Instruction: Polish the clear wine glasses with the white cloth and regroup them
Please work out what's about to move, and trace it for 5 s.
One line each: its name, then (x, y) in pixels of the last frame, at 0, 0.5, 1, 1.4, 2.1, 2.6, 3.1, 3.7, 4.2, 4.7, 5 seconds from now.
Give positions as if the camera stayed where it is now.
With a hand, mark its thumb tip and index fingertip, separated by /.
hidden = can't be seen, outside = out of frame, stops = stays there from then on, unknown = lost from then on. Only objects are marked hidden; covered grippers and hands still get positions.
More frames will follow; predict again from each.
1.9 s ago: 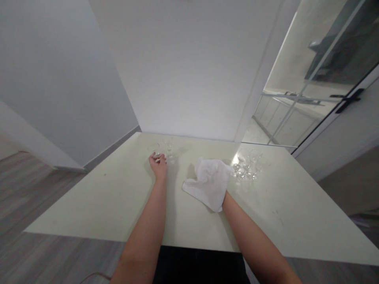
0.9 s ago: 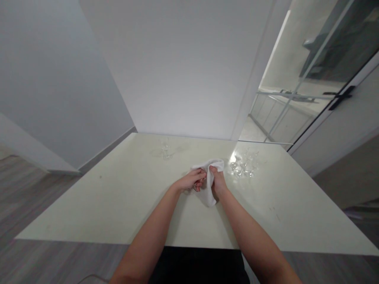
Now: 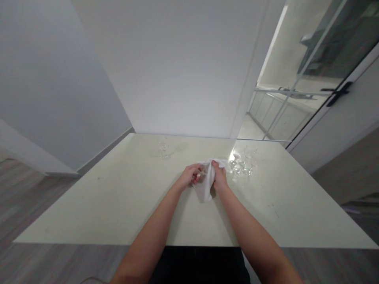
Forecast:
white cloth: (207, 181) (208, 178) (208, 177) (208, 177) (208, 176) (205, 174) (201, 181) (201, 189) (199, 186) (202, 188) (199, 185)
left hand: (201, 166)/(201, 172) (205, 172)/(203, 173) (205, 175)/(203, 169) (198, 168)/(197, 166) (196, 165)/(195, 163) (191, 161)/(194, 170) (186, 158)/(186, 169) (183, 158)/(185, 170) (181, 157)/(183, 169) (184, 159)/(185, 169) (181, 157)/(183, 168)
right hand: (212, 162)/(213, 163) (216, 161)/(214, 163) (216, 162)/(214, 164) (207, 165)/(210, 164) (206, 166)/(209, 164) (198, 178)/(205, 166) (201, 175)/(200, 168) (197, 179)/(198, 177) (197, 177)/(196, 173) (199, 174)/(198, 174) (200, 173)/(199, 170)

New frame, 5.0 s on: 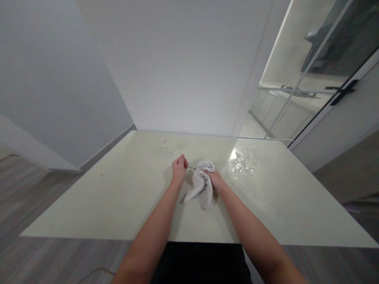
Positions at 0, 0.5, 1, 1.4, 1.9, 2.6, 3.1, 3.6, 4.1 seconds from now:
white cloth: (201, 183) (203, 175) (206, 174) (200, 185) (201, 184) (199, 177) (203, 179) (200, 180) (197, 181)
clear wine glass: (198, 170) (204, 164) (205, 164) (201, 165) (199, 165) (187, 157) (189, 155) (257, 178) (264, 174)
left hand: (183, 155)/(186, 165) (193, 156)/(192, 163) (203, 164)/(199, 159) (201, 167)/(203, 159) (203, 166)/(201, 160) (187, 157)/(184, 149) (198, 159)/(185, 146) (261, 191)/(257, 171) (268, 191)/(256, 171)
right hand: (202, 170)/(201, 167) (207, 169)/(203, 165) (202, 167)/(202, 166) (198, 176)/(197, 171) (196, 175)/(197, 170) (206, 163)/(198, 167) (208, 165)/(206, 165) unknown

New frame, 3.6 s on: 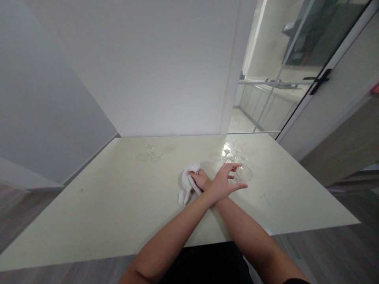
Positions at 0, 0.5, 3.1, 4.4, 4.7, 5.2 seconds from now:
white cloth: (191, 182) (188, 184) (198, 171) hidden (202, 170) (204, 168)
clear wine glass: (240, 175) (246, 169) stops
clear wine glass: (152, 152) (152, 152) (152, 152) (194, 177) (196, 176) (198, 176)
left hand: (249, 187)/(244, 166) (257, 185)/(245, 166) (209, 167)/(210, 166) (197, 167)/(199, 178) (197, 166)/(198, 177) (201, 168)/(199, 175)

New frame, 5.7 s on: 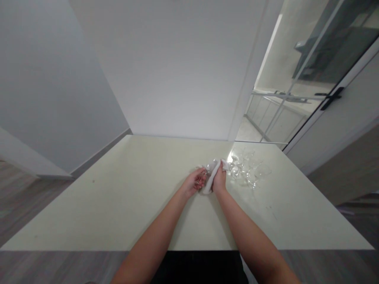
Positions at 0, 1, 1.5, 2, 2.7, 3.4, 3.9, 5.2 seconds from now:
white cloth: (211, 176) (209, 175) (209, 175) (209, 175) (206, 177) (209, 173) (206, 178) (203, 188)
clear wine glass: (205, 174) (203, 177) (204, 177) (203, 177) (202, 173) (198, 167) (198, 170) (198, 175)
left hand: (205, 169)/(205, 174) (208, 173)/(205, 177) (206, 169)/(206, 179) (208, 171)/(207, 181) (204, 172)/(197, 179) (197, 166)/(191, 174) (203, 172)/(195, 173) (203, 175)/(199, 172)
right hand: (220, 163)/(213, 165) (212, 163)/(211, 166) unknown

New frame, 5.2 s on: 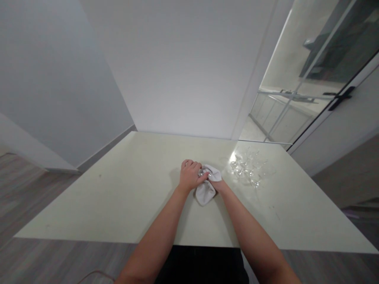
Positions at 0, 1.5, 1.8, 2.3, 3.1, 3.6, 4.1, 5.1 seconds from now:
white cloth: (207, 185) (207, 183) (207, 184) (206, 182) (205, 173) (205, 176) (202, 178) (205, 175)
clear wine glass: (202, 173) (203, 171) (204, 173) (201, 170) (198, 162) (198, 167) (197, 163) (201, 166)
left hand: (207, 173)/(202, 170) (211, 178)/(206, 166) (212, 179)/(207, 167) (208, 173)/(203, 164) (199, 165)/(202, 162) (201, 161)/(199, 158) (203, 163)/(199, 160) (209, 172)/(203, 156)
right hand: (203, 175)/(201, 170) (207, 169)/(203, 167) (207, 174)/(205, 169) (205, 171)/(206, 169) (200, 176)/(198, 170) (199, 176)/(198, 171) (200, 175)/(200, 170) (208, 166)/(206, 165)

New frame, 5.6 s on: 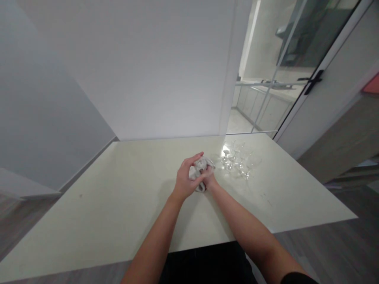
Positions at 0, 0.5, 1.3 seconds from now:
white cloth: (201, 172) (196, 175) (189, 179)
clear wine glass: (198, 168) (236, 173) (234, 183)
left hand: (209, 176)/(203, 157) (243, 182)/(236, 164) (249, 196)/(237, 186)

